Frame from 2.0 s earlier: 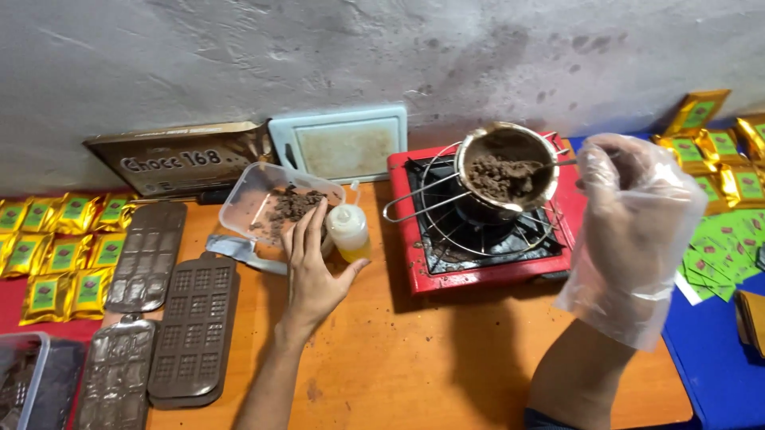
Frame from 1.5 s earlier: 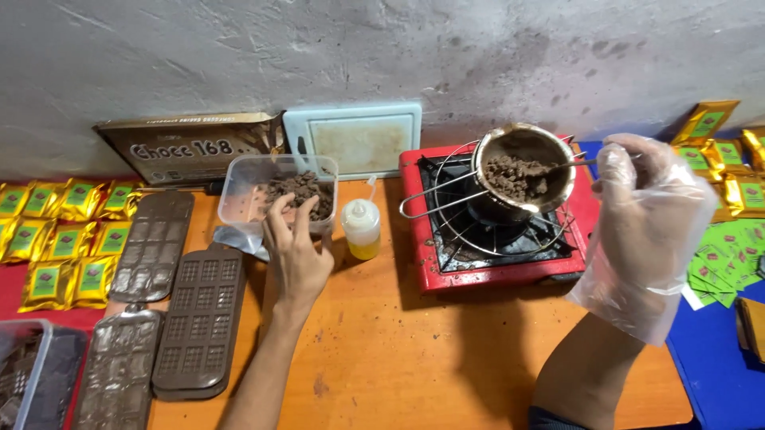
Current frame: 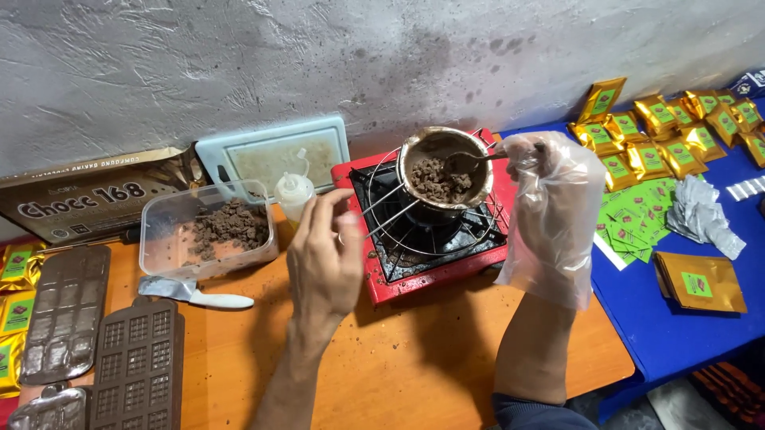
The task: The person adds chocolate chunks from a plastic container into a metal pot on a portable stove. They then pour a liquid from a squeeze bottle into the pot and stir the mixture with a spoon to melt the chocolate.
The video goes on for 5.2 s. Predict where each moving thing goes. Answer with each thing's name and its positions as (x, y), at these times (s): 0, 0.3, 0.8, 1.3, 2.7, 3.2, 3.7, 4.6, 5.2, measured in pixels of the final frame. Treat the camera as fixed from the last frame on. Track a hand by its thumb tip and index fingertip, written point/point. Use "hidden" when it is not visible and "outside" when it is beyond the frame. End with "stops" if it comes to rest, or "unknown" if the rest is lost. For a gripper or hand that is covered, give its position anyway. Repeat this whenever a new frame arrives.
metal spoon: (484, 158) (465, 171) (476, 163) (480, 160) (461, 149) (471, 146) (465, 149) (467, 159) (459, 165)
left hand: (346, 219)/(354, 194) (393, 228)/(378, 197) (390, 227)/(381, 195) (396, 227)/(387, 195) stops
right hand: (520, 134)/(502, 153) (493, 145)/(479, 165) (488, 134)/(474, 157) (508, 135)/(488, 153) (487, 120)/(476, 141) (523, 120)/(502, 133) (498, 123)/(481, 149) (484, 135)/(473, 150) (479, 152)/(467, 165)

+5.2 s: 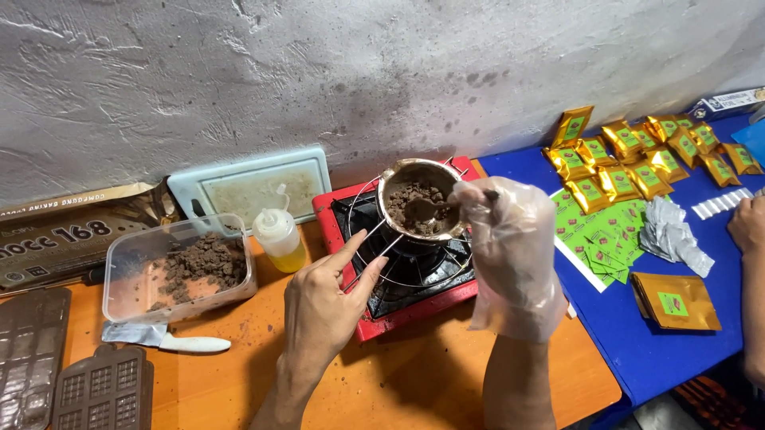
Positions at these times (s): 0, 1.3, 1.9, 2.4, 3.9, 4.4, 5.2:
metal spoon: (442, 205) (454, 183) (438, 220) (454, 184) (439, 190) (464, 196) (469, 193)
right hand: (462, 195)/(450, 204) (470, 171)/(461, 181) (446, 210)/(446, 211) (465, 184)/(462, 184) (459, 168)/(444, 182) (503, 163)/(480, 186) (485, 170)/(479, 184)

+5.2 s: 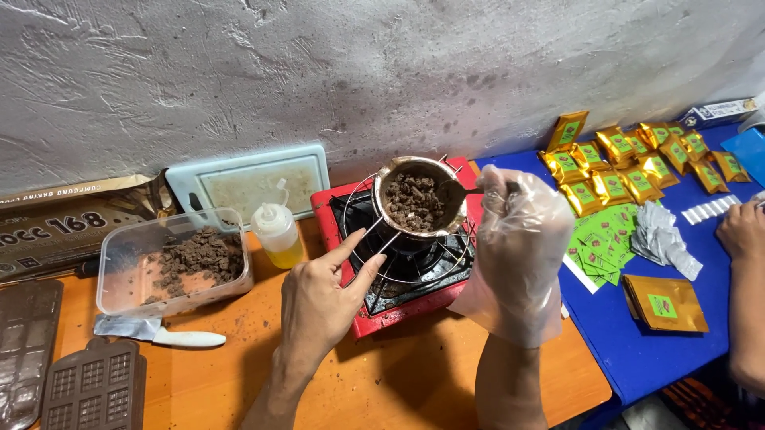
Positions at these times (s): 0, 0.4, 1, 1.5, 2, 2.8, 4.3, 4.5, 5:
metal spoon: (470, 191) (428, 188) (426, 208) (438, 192) (452, 185) (438, 189) (439, 201) (442, 214) (456, 188)
right hand: (486, 168)/(479, 183) (440, 178)/(427, 185) (445, 201)/(431, 207) (448, 174)/(437, 190) (464, 176)/(455, 181) (459, 171)/(445, 179) (467, 190)/(452, 197) (457, 189)/(444, 209) (478, 163)/(465, 180)

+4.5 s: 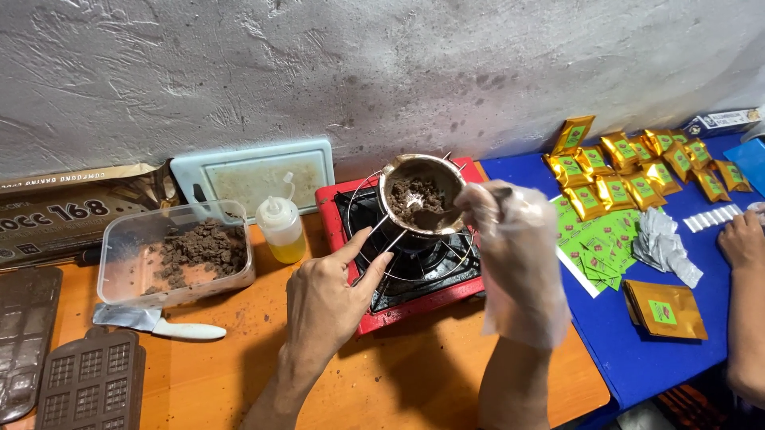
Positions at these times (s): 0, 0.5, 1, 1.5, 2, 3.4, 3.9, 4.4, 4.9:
metal spoon: (451, 213) (465, 186) (453, 204) (461, 181) (436, 196) (500, 192) (516, 192) (479, 181) (463, 191)
right hand: (466, 187)/(453, 207) (488, 162)/(474, 179) (474, 178)/(452, 201) (495, 161)/(471, 177) (455, 192)/(436, 196) (555, 169)/(527, 185) (581, 170)/(543, 182) (509, 173)/(489, 179) (487, 178)/(473, 182)

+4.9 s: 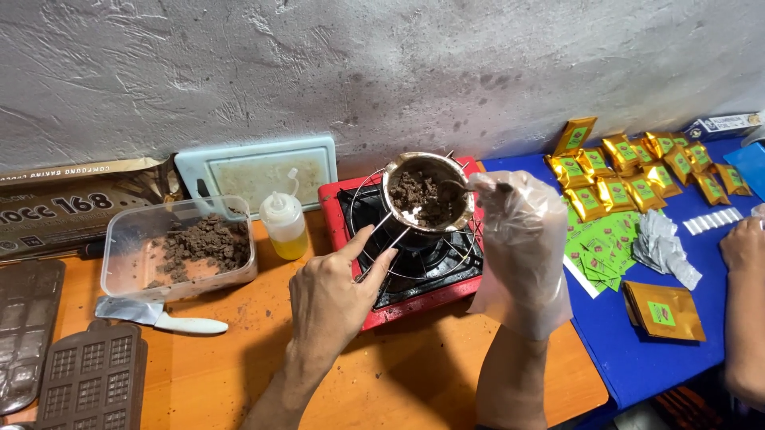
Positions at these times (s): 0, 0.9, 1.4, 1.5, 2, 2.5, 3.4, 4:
metal spoon: (466, 189) (445, 199) (450, 201) (445, 201) (453, 197) (467, 185) (459, 180) (439, 191)
right hand: (490, 175)/(476, 179) (465, 192)/(472, 227) (472, 195)/(460, 204) (469, 193)/(451, 191) (461, 178)/(446, 194) (503, 162)/(489, 170) (500, 158)/(490, 170) (460, 189)/(439, 198)

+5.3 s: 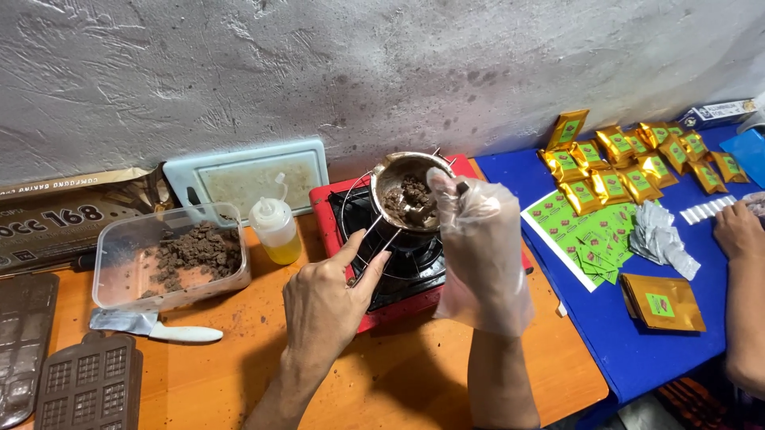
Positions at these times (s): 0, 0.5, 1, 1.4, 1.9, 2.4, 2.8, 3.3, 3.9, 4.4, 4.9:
metal spoon: (434, 199) (458, 197) (447, 192) (459, 177) (461, 180) (461, 181) (433, 183) (446, 188) (435, 185) (438, 186) (440, 180)
right hand: (436, 176)/(456, 228) (494, 166)/(484, 180) (451, 171)/(442, 194) (496, 154)/(476, 163) (485, 160)/(472, 169) (478, 159)/(469, 170) (439, 169)/(449, 195) (459, 167)/(460, 202) (447, 176)/(441, 191) (460, 183)/(449, 186) (452, 171)/(444, 174)

